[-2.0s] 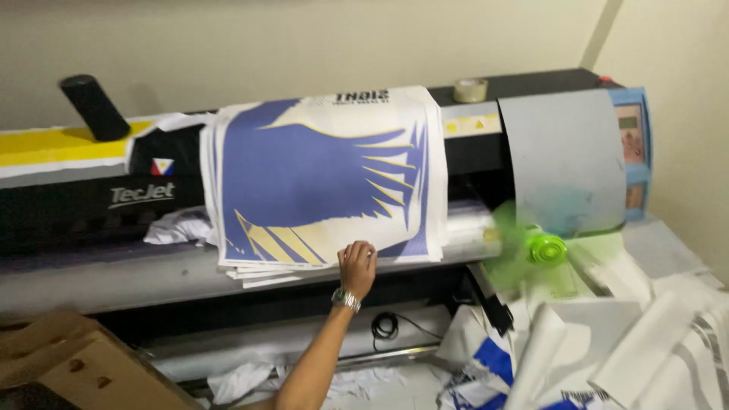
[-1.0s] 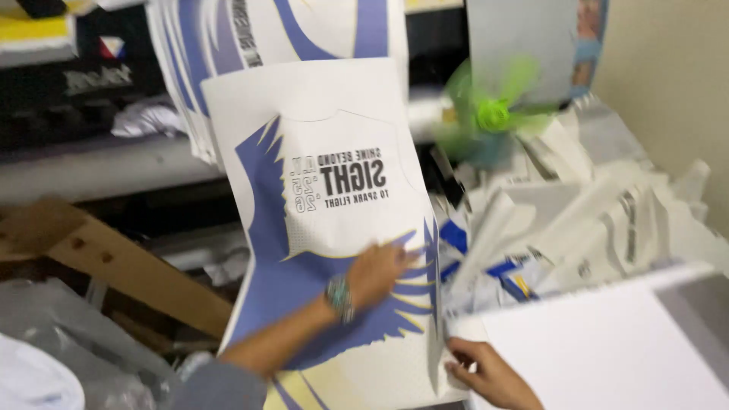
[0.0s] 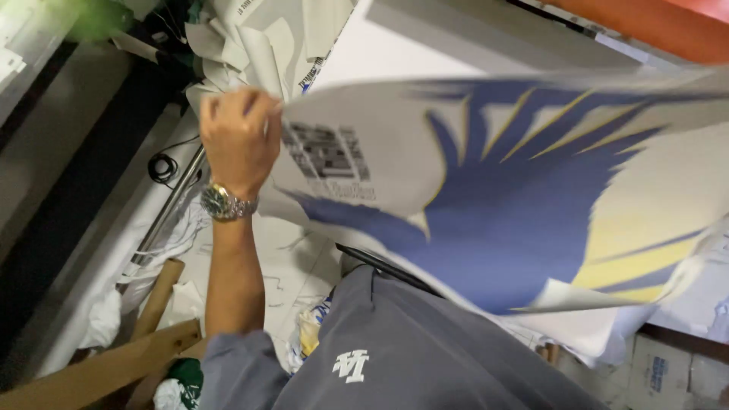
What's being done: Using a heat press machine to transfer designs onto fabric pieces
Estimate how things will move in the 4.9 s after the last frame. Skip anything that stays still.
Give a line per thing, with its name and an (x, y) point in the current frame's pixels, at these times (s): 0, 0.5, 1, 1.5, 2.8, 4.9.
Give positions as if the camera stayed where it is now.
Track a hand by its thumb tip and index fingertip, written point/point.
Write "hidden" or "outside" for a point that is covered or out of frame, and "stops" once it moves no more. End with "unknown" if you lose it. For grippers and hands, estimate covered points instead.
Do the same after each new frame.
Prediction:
transfer paper with blue eagle design: (490, 194) (426, 185) (455, 173) (447, 161) (444, 141) (503, 125)
white-covered sliding heat press tray: (478, 51) (478, 51) (478, 51) (478, 51) (478, 51) (513, 132)
left hand: (270, 114)/(274, 113) (296, 234)/(301, 229) (334, 213)/(355, 206) (346, 218)/(358, 185) (318, 109)/(297, 98) unknown
right hand: (672, 143)/(669, 141) (616, 405)/(617, 393) (555, 344)/(551, 324) (536, 321)/(533, 309) (496, 200)/(511, 181) (513, 176)/(503, 176)

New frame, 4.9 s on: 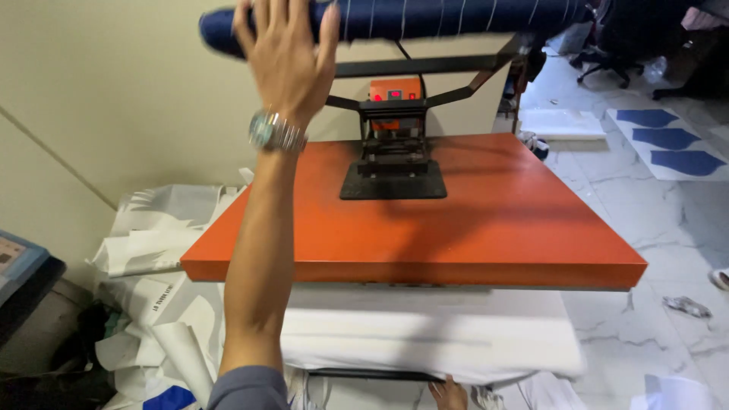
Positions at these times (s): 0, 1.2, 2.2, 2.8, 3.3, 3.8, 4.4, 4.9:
orange heat press lid with blue-wrapped handle: hidden (393, 230) (378, 251) (375, 255) (378, 258) (381, 255) stops
white-covered sliding heat press tray: (421, 333) (385, 356) stops
right hand: (451, 368)/(443, 371) (428, 351)/(421, 332) (417, 355)/(414, 331) (424, 366)/(433, 340) (423, 368)/(434, 342) (428, 367)/(436, 340) stops

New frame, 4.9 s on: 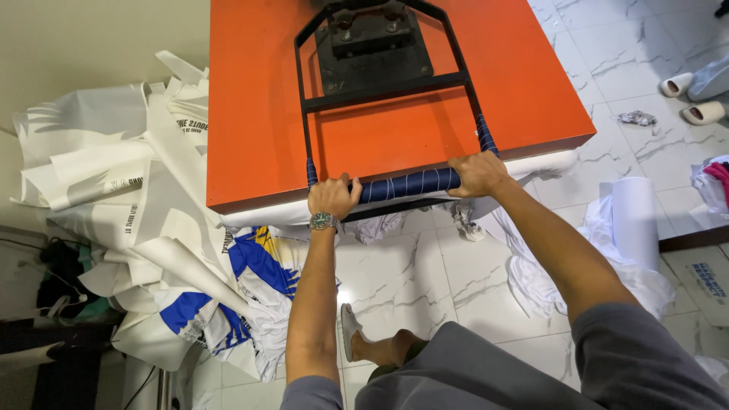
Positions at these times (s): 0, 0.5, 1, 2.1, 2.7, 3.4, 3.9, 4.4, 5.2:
orange heat press lid with blue-wrapped handle: (387, 89) (387, 90) (387, 87) (390, 79) (400, 84) (396, 85) (378, 79) (275, 155) (275, 155)
left hand: (358, 181)/(346, 186) (358, 181)/(345, 186) (359, 180)/(346, 187) (362, 177)/(349, 183) (359, 177)/(347, 180) (357, 176)/(346, 180) (362, 222)/(356, 200) (36, 381)/(51, 371) outside
right hand: (448, 194)/(453, 170) (447, 194)/(454, 171) (446, 195)/(455, 171) (451, 192)/(455, 168) (450, 193)/(455, 169) (449, 192)/(452, 167) (452, 185)/(456, 158) (223, 258)/(218, 251) outside

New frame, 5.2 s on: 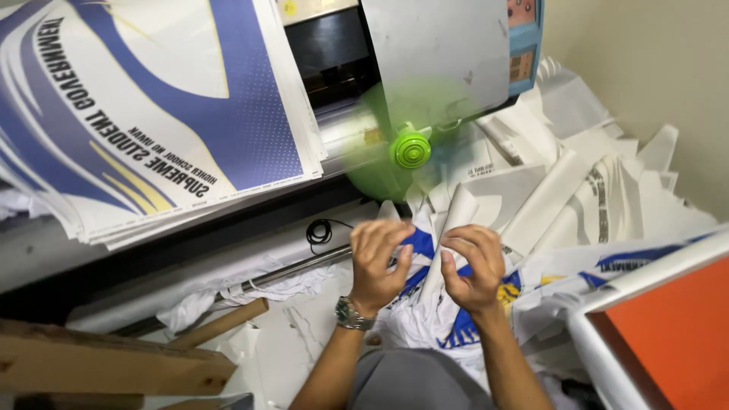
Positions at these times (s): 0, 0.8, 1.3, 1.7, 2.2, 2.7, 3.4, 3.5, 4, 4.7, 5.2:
left hand: (409, 246)/(415, 232) (419, 243)/(409, 213) (416, 242)/(409, 212) (358, 229)/(375, 247) (327, 227)/(355, 190) (323, 239)/(359, 203) (343, 253)/(357, 261) (351, 263)/(356, 262) (349, 267)/(353, 260) (358, 243)/(363, 237) (332, 238)/(353, 219)
right hand: (441, 251)/(439, 242) (417, 262)/(426, 231) (416, 260)/(418, 232) (485, 230)/(464, 232) (492, 221)/(455, 182) (511, 237)/(476, 198) (462, 259)/(466, 249) (454, 262)/(464, 251) (444, 260)/(454, 252) (470, 245)/(449, 238) (485, 251)/(461, 215)

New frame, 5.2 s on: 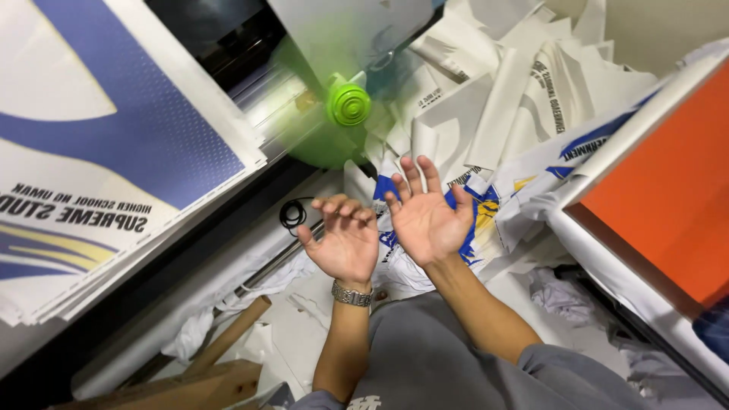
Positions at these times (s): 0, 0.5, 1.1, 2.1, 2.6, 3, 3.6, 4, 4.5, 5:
left hand: (298, 229)/(314, 203) (382, 212)/(346, 180) (389, 212)/(350, 182) (391, 212)/(352, 179) (392, 211)/(354, 178) (398, 212)/(360, 179) (397, 213)/(363, 182) (401, 220)/(372, 185) (410, 228)/(386, 196) (396, 222)/(389, 203)
right hand: (459, 189)/(423, 159) (409, 237)/(409, 180) (409, 232)/(410, 178) (403, 232)/(398, 180) (396, 234)/(388, 182) (397, 231)/(388, 179) (392, 233)/(382, 183) (393, 236)/(382, 186) (402, 240)/(386, 194) (398, 246)/(385, 201)

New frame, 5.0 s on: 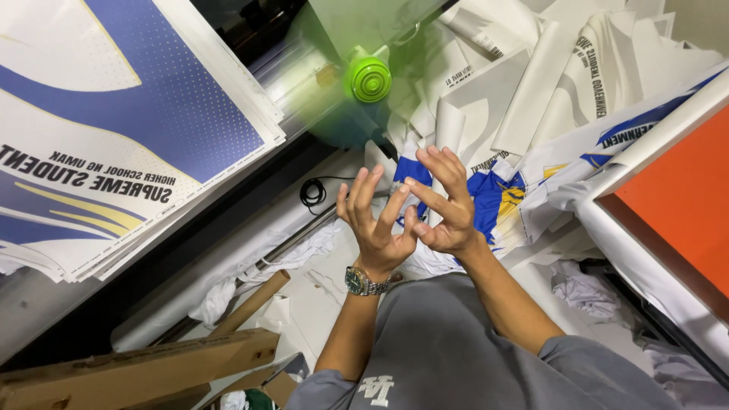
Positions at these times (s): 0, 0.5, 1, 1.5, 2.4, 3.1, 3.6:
orange heat press lid with blue-wrapped handle: (681, 205) (681, 205) (681, 205) outside outside outside outside
white-covered sliding heat press tray: (649, 273) (649, 273) (649, 273) (649, 273) (649, 273) outside outside
left hand: (414, 206)/(408, 186) (419, 208)/(406, 186) (577, 277)/(594, 258) outside outside (678, 369)/(684, 344) (669, 371)/(679, 350)
right hand: (413, 231)/(403, 184) (414, 226)/(406, 181) (592, 273)/(594, 253) outside outside outside outside

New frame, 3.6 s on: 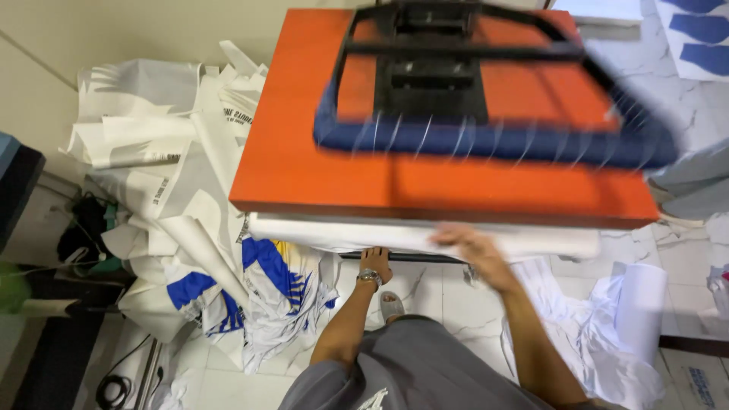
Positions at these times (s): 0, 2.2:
white-covered sliding heat press tray: (421, 239) (448, 319)
right hand: (451, 251)/(436, 237) outside

